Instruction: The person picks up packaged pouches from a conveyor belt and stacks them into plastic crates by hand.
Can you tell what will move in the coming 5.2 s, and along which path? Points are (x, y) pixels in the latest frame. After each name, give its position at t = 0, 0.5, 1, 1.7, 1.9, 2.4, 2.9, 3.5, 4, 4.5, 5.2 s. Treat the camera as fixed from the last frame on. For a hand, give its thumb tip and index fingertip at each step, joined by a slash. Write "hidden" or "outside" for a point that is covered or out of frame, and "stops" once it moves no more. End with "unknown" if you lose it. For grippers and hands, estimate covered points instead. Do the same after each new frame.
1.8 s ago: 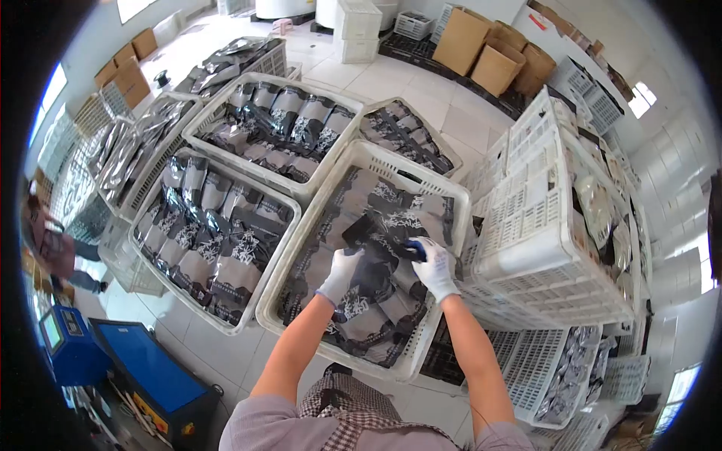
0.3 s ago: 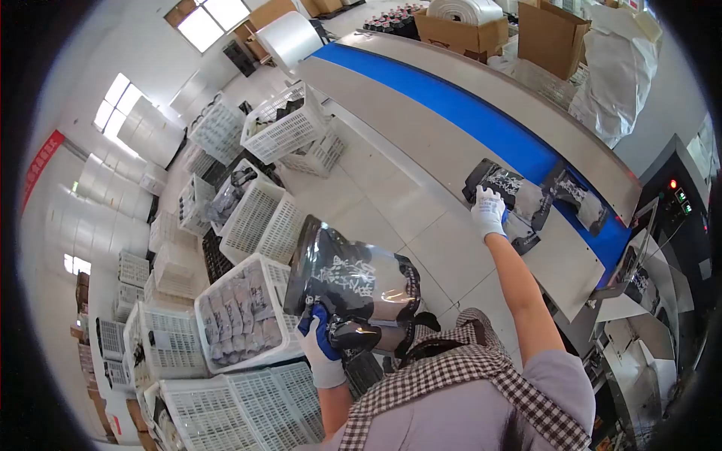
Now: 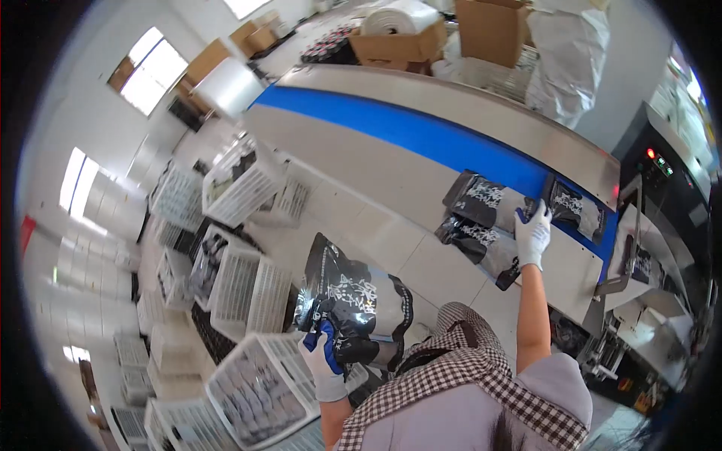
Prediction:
black and grey pouch: (487, 203) (499, 155) (511, 118) (511, 118) (511, 118) (511, 118) (511, 118) (511, 118) hidden hidden hidden
black and grey pouch: (479, 246) (479, 246) (488, 229) (425, 101) (396, 66) (396, 66) (396, 66) (396, 66) (396, 66) (396, 66) hidden
black and grey pouch: (359, 295) (409, 121) (398, 115) (335, 109) (330, 95) (331, 92) (359, 85) (354, 75) stops
black and grey pouch: (363, 350) (401, 185) (383, 166) (324, 155) (321, 142) (315, 111) (309, 105) (327, 112) (336, 94) (333, 85) (333, 85)
black and grey pouch: hidden hidden hidden hidden hidden hidden (302, 164) (332, 165) (329, 162) (318, 153) (320, 104)
left hand: (326, 330)/(315, 323) (345, 169)/(351, 160) (345, 152)/(350, 149) (301, 151)/(304, 150) (306, 146)/(309, 147) (303, 128)/(313, 129) (284, 124)/(299, 124) (315, 140)/(303, 131) (286, 226)/(270, 224) (300, 255)/(290, 260) (289, 281)/(284, 293)
right hand: (518, 211)/(539, 203) (523, 183)/(526, 186) (519, 264)/(519, 272) (466, 135)/(475, 142) (418, 146)/(425, 157) (377, 117)/(375, 121) (404, 122)/(411, 126) (355, 126)/(362, 130) (360, 110)/(364, 114) (323, 149)/(327, 156) (321, 107)/(327, 107)

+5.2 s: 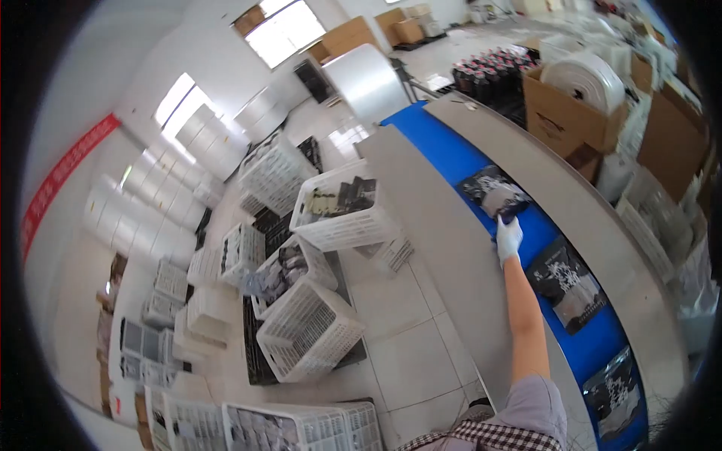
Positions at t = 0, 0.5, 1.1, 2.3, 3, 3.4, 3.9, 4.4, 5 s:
black and grey pouch: (494, 194) hidden hidden hidden hidden hidden hidden (612, 450) (612, 450)
left hand: (359, 427)/(348, 424) outside outside unknown
right hand: (501, 215)/(508, 217) outside outside unknown

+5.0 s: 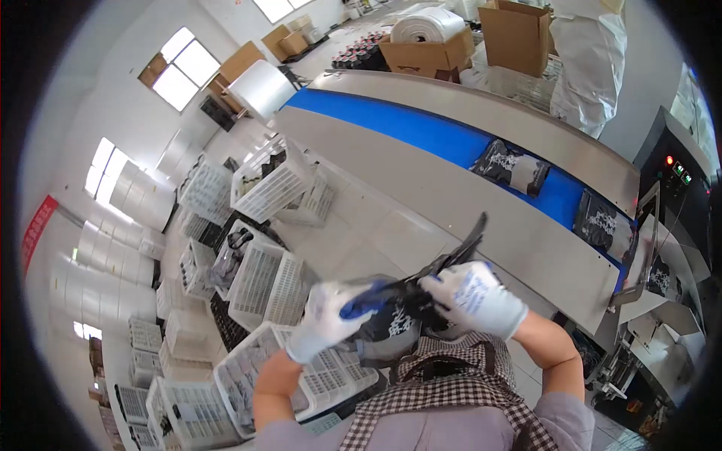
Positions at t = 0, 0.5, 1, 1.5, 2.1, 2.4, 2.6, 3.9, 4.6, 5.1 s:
black and grey pouch: (453, 276) (420, 150) (429, 127) (463, 130) (483, 109) stops
black and grey pouch: hidden (382, 123) (394, 79) (433, 112) (425, 119) (409, 112) (403, 103) (372, 68) stops
black and grey pouch: hidden hidden (400, 172) (396, 177) (373, 165) (373, 165) (373, 165) (377, 110) (339, 69) (339, 69)
black and grey pouch: (384, 327) (363, 129) (370, 93) (377, 99) (377, 99) (377, 99) (377, 99) (377, 99) (377, 99) (307, 98)
left hand: (369, 313)/(370, 288) (408, 132)/(404, 130) (416, 172)/(436, 161) (416, 183)/(431, 161) (407, 171)/(415, 148) (400, 164)/(404, 142) (388, 158)/(392, 137) (323, 158)/(328, 138) (342, 158)/(342, 140) (331, 151)/(333, 133)
right hand: (437, 304)/(432, 287) (426, 146)/(426, 144) (464, 195)/(475, 201) (493, 170)/(497, 173) (483, 156)/(486, 163) (418, 165)/(419, 172) (436, 140)/(438, 143) (411, 114)/(420, 117) (352, 163)/(351, 173) (371, 123)/(373, 126)

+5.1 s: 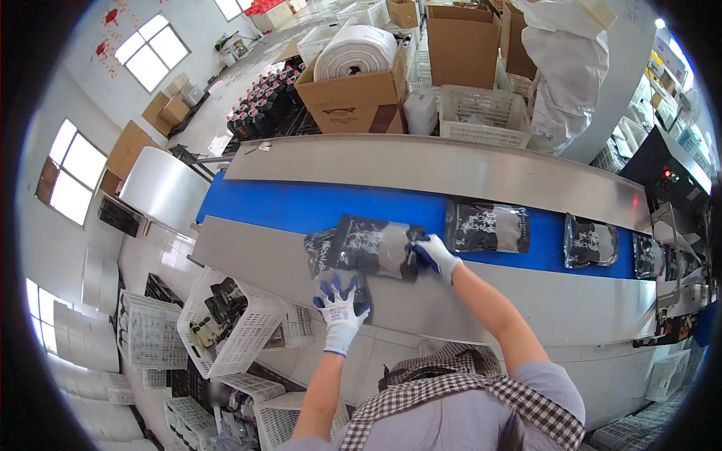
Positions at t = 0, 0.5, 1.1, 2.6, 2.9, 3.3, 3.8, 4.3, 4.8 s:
black and grey pouch: (378, 247) (363, 206) (363, 206) (363, 206) hidden hidden hidden hidden hidden
black and grey pouch: (333, 271) (307, 257) (284, 229) (560, 276) hidden hidden hidden hidden hidden
left hand: (368, 311)/(353, 280) (357, 299)/(322, 286) (367, 301)/(337, 289) (494, 450)/outside outside unknown
right hand: (409, 243)/(410, 245) (397, 241)/(410, 238) (315, 220)/(317, 222) (534, 414)/(529, 405) outside outside outside unknown

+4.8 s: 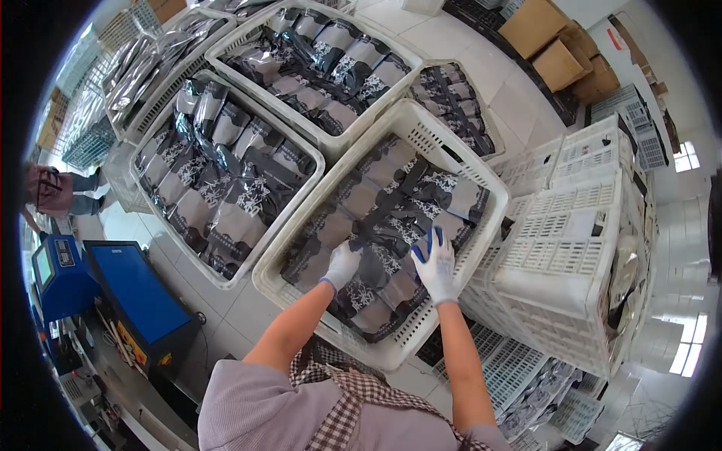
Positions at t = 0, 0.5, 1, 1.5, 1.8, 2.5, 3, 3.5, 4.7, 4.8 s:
black and grey pouch: (451, 192) (451, 188) (443, 198) (480, 442) outside outside outside outside outside outside
black and grey pouch: hidden hidden (387, 229) (462, 407) outside outside outside outside outside outside
left hand: (362, 250)/(353, 240) (388, 209)/(371, 206) (392, 213)/(386, 212) (385, 306)/(387, 282) (474, 426)/(484, 413) outside outside outside outside outside
right hand: (413, 250)/(433, 228) (405, 194)/(411, 179) (416, 226)/(419, 208) (465, 427)/(474, 417) outside outside outside outside outside outside

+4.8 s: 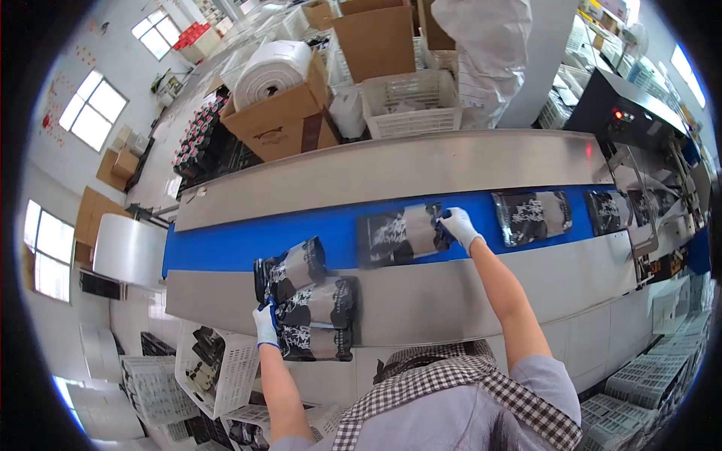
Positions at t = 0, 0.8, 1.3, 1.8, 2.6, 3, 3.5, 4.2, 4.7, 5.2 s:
black and grey pouch: (403, 235) (356, 248) (356, 248) (356, 248) (356, 248) (356, 248) (356, 248) hidden hidden hidden
black and grey pouch: (290, 269) (262, 257) (272, 252) (272, 252) (272, 252) (272, 252) (272, 252) hidden hidden hidden
black and grey pouch: (318, 302) (300, 300) (287, 291) (240, 275) (219, 255) (219, 255) (219, 255) (219, 255) hidden hidden
black and grey pouch: (316, 343) (260, 332) (260, 332) (240, 322) (241, 303) (212, 280) (222, 243) (344, 264) hidden hidden
left hand: (270, 297)/(273, 301) (272, 291)/(272, 289) (258, 287)/(258, 288) (262, 328)/(237, 319) (296, 324)/(263, 315) (290, 313)/(260, 307) (287, 311)/(260, 305) (358, 393)/(334, 403) (521, 442)/outside (599, 424)/(604, 421)
right hand: (436, 218)/(441, 219) (320, 250)/(328, 248) (326, 276)/(341, 271) (277, 252)/(283, 252) (283, 314)/(294, 316) (236, 273)/(245, 270) (244, 239)/(250, 238) (404, 349)/(381, 341) (393, 335)/(373, 329) (537, 416)/(521, 431)

